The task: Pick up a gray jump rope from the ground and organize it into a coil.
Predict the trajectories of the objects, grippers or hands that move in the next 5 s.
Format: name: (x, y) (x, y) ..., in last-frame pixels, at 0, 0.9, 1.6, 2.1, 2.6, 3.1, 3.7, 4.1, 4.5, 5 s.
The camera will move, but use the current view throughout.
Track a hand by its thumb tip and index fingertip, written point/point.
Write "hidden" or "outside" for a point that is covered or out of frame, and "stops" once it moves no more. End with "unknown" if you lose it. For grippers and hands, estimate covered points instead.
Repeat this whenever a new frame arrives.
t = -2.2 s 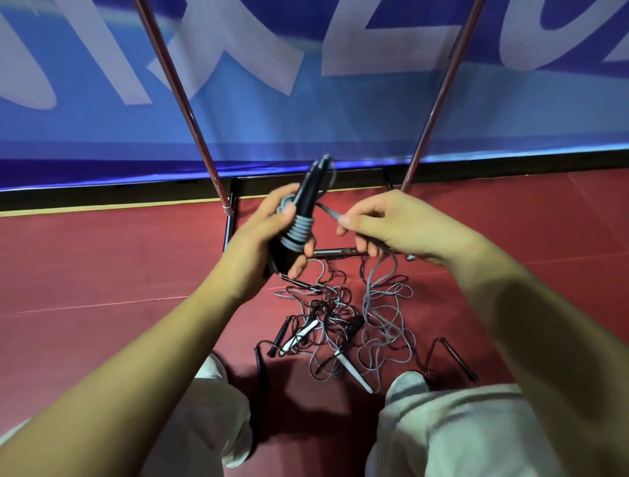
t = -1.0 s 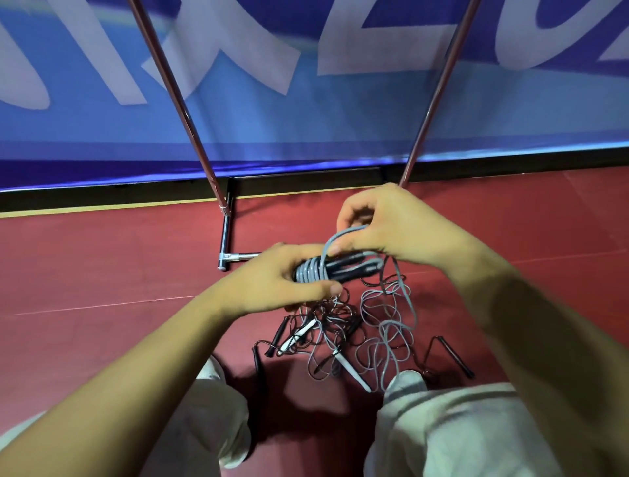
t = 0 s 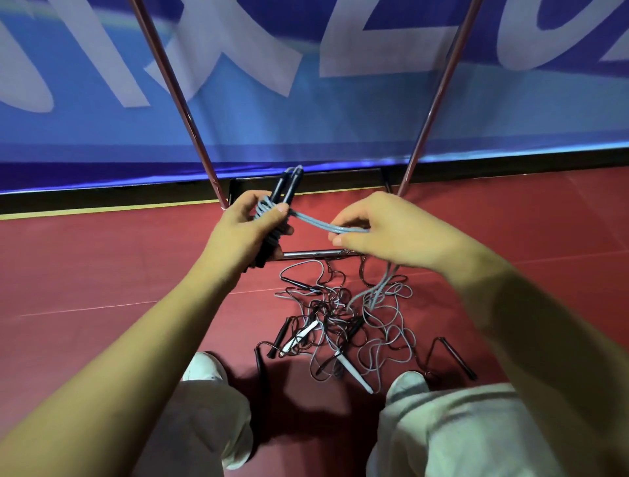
gray jump rope with black handles: (275, 211) (307, 233) (280, 216) (328, 278) (311, 258) (280, 221) (325, 282) (298, 245) (295, 225) (322, 268)
left hand: (286, 205)/(282, 202) (324, 240)/(326, 237) (301, 218)/(284, 211) (352, 297)/(340, 288) (325, 236)/(329, 220) (298, 211)/(297, 208) (348, 298)/(330, 287) (322, 217)/(321, 196) (316, 234)/(302, 219) (349, 285)/(338, 271)
right hand: (331, 239)/(328, 240) (342, 226)/(349, 233) (330, 236)/(332, 242) (328, 242)/(334, 248) (338, 223)/(344, 236) (346, 228)/(349, 236) (325, 253)/(330, 251) (337, 225)/(333, 235) (331, 249)/(331, 253) (325, 248)/(337, 249)

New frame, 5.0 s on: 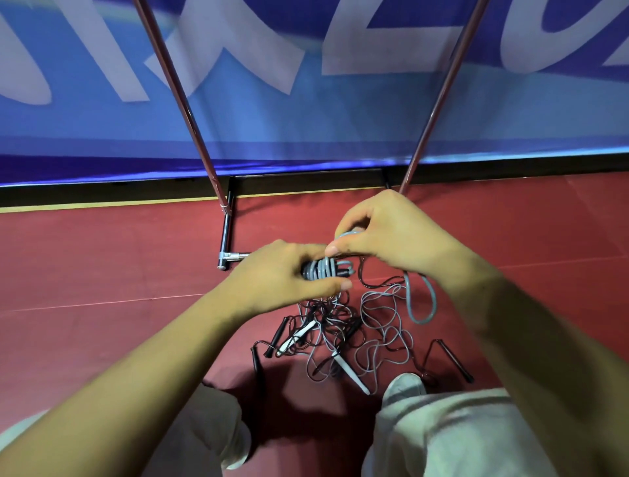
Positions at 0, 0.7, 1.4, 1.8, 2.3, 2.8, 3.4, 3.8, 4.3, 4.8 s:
gray jump rope with black handles: (322, 269) (280, 235) (312, 259) (324, 260) (298, 256) (293, 248) (298, 253) (300, 253) (308, 230) (302, 229)
left hand: (349, 286)/(338, 272) (280, 185)/(305, 201) (323, 268)/(323, 247) (355, 275)/(341, 265) (311, 207)/(327, 208) (300, 200)/(317, 208) (307, 202)/(319, 199) (317, 217)/(324, 206) (327, 227)/(329, 203) (322, 222)/(317, 201)
right hand: (325, 248)/(337, 249) (347, 231)/(348, 243) (323, 265)/(330, 272) (326, 234)/(334, 242) (338, 211)/(341, 223) (344, 196)/(343, 179) (326, 208)/(322, 192) (327, 210)/(324, 205) (334, 218)/(331, 220) (330, 211)/(326, 194)

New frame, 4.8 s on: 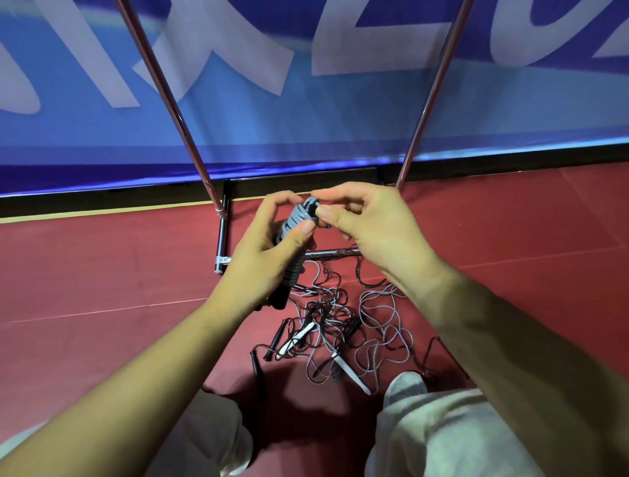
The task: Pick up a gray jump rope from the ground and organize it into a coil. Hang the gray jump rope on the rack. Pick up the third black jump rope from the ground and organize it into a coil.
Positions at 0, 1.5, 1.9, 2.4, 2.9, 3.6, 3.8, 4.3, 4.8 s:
gray jump rope with black handles: (295, 231) (286, 215) (265, 86) outside outside outside stops
left hand: (313, 224)/(307, 204) (303, 221)/(289, 194) (282, 81)/(266, 30) outside outside outside (271, 127)/(268, 128) (281, 284)/(278, 287) (298, 331)/(293, 331)
right hand: (321, 213)/(316, 196) (321, 169)/(312, 171) outside outside outside outside (324, 130)/(335, 132) (324, 287)/(333, 280) (315, 332)/(324, 318)

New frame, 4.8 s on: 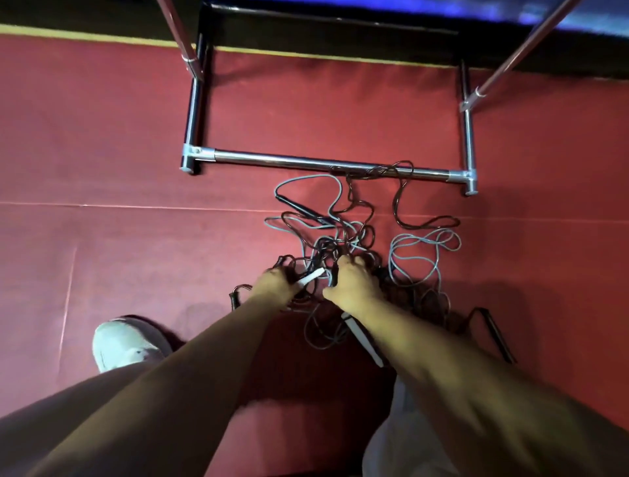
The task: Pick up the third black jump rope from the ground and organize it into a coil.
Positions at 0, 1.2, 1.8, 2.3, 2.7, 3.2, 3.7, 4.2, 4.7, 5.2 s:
black jump rope: (237, 301) (368, 205) (367, 126) (280, 195) (168, 134) (296, 207) (315, 198) (268, 153) hidden (293, 121)
right hand: (326, 289)/(340, 268) (460, 239)/outside unknown

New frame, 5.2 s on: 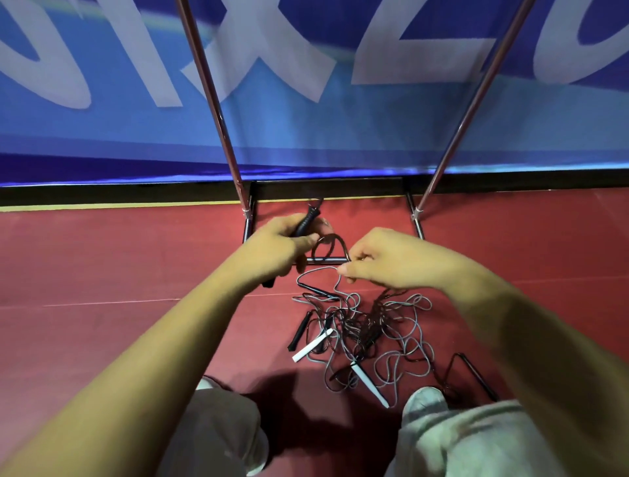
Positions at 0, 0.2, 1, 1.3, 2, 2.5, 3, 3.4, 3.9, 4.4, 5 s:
black jump rope: (310, 238) (310, 239) (276, 225) (318, 250) (283, 249) (304, 247) (282, 241) (306, 240) (277, 217) (309, 243) (274, 222)
left hand: (315, 237)/(328, 235) (332, 225)/(330, 248) (249, 211)/(258, 207) (328, 236)/(334, 248) (268, 249)/(251, 257) (331, 228)/(312, 238) (266, 212)/(271, 203) (321, 216)/(301, 231) (250, 192)/(258, 187) (323, 219)/(311, 232) (254, 206)/(259, 200)
right hand: (336, 268)/(358, 280) (344, 254)/(354, 271) (378, 205)/(372, 222) (341, 242)/(344, 259) (374, 219)/(369, 233) (346, 251)/(369, 263) (347, 240)/(350, 254) (337, 253)/(351, 267) (354, 246)/(363, 260) (333, 239)/(342, 250) (361, 253)/(380, 262)

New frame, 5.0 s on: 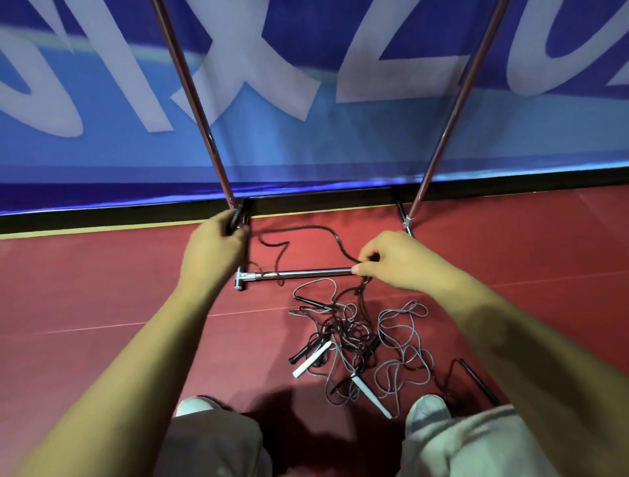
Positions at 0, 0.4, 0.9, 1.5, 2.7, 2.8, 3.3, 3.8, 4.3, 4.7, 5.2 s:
black jump rope: (265, 241) (311, 260) (269, 245) (307, 248) (308, 260) (306, 263) (264, 264) (282, 252) (310, 256) (272, 267) (299, 260)
left hand: (245, 226)/(251, 220) (324, 266)/(307, 277) (255, 210)/(252, 222) (326, 244)/(324, 253) (326, 259)/(316, 267) (318, 252)/(307, 261) (252, 225)/(253, 230) (271, 230)/(278, 220) (321, 240)/(305, 259) (259, 249)/(268, 236) (308, 230)/(289, 243)
right hand: (352, 267)/(371, 275) (327, 272)/(336, 277) (356, 263)/(369, 276) (325, 262)/(341, 276) (335, 264)/(345, 277) (348, 277)/(365, 285) (376, 259)/(377, 246) (364, 282)/(363, 278) (342, 280)/(343, 259) (356, 256)/(370, 251) (345, 276)/(344, 277)

